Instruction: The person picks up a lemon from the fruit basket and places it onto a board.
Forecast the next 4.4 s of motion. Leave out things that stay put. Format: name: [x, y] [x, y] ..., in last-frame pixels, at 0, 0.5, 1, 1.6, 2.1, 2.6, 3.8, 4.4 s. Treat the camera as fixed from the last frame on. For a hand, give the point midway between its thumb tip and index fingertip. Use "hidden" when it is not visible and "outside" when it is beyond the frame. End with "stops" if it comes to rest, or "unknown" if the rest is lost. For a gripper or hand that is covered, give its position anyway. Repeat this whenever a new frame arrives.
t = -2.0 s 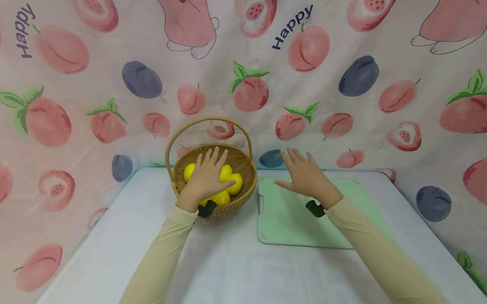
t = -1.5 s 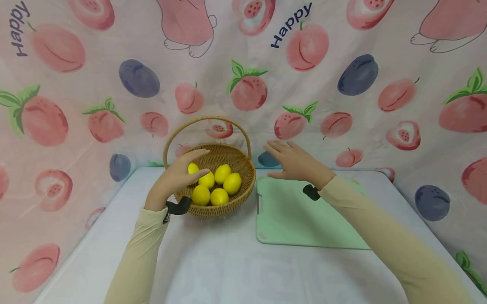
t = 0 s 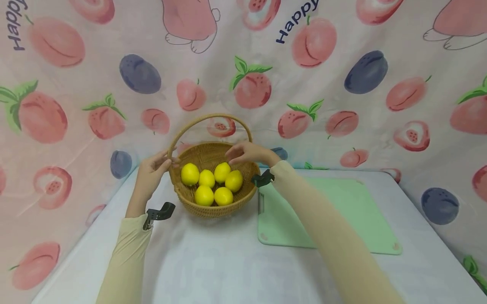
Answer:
left hand: [176, 154] [179, 162] [177, 165] [181, 169] stops
right hand: [229, 159] [225, 165] [225, 165] [228, 168] [231, 171] [232, 177] [232, 180] [231, 172]

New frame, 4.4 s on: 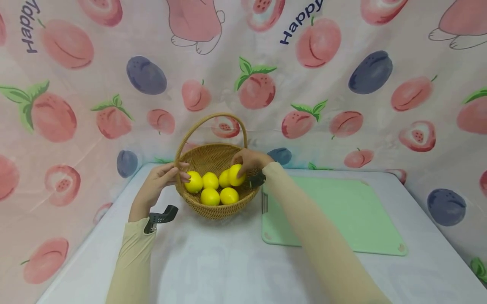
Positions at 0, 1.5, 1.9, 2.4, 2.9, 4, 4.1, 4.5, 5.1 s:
yellow lemon: [237, 175] [254, 162] [268, 164] [281, 170] [282, 179] [284, 183] [285, 184] [285, 183] [285, 180]
right hand: [235, 172] [255, 160] [271, 161] [284, 167] [285, 176] [288, 182] stops

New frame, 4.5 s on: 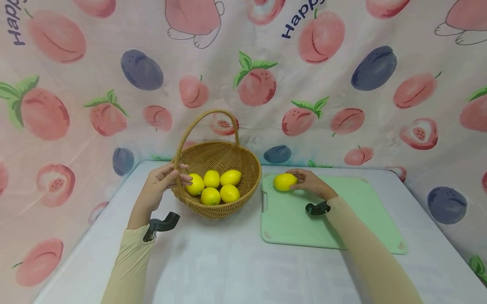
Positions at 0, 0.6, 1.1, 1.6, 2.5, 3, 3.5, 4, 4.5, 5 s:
right hand: [288, 180] [287, 178] [286, 176] [284, 181] [286, 183] [287, 182] [289, 181] [292, 167] [282, 149] [260, 144]

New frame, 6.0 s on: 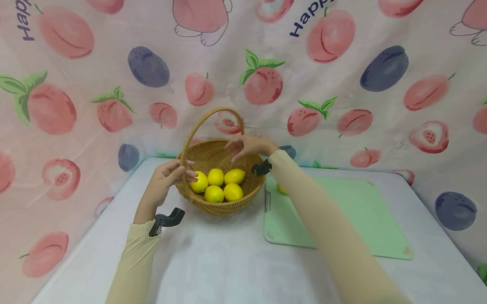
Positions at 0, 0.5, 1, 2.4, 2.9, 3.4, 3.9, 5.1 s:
yellow lemon: [234, 177] [234, 177] [234, 177] [233, 180] [234, 180] [234, 177] [234, 176] [228, 169]
right hand: [230, 155] [230, 160] [229, 165] [234, 178] [235, 179] [234, 176] [234, 174] [229, 166]

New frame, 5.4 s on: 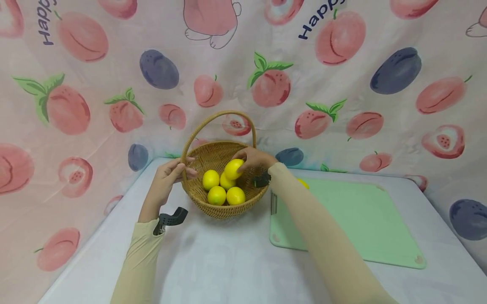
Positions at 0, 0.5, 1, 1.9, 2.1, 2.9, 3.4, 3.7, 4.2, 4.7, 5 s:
yellow lemon: [234, 169] [234, 164] [236, 162] [248, 162] [252, 163] [275, 165] [295, 177] [300, 188] [299, 202] [298, 206] [297, 209]
right hand: [235, 166] [235, 161] [237, 159] [250, 160] [254, 161] [277, 164] [296, 175] [302, 187] [301, 199] [299, 204] [299, 207]

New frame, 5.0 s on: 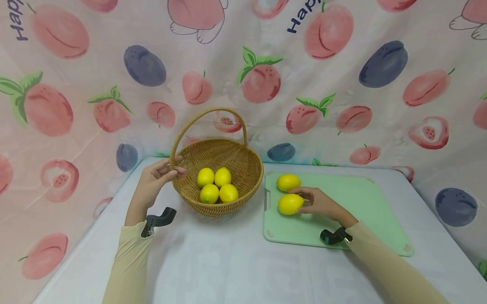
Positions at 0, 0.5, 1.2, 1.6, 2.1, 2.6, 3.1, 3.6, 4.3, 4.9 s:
right hand: [292, 202] [295, 206] [294, 204] [294, 202] [294, 203] [294, 204] [294, 204] [293, 204] [297, 197] [296, 177]

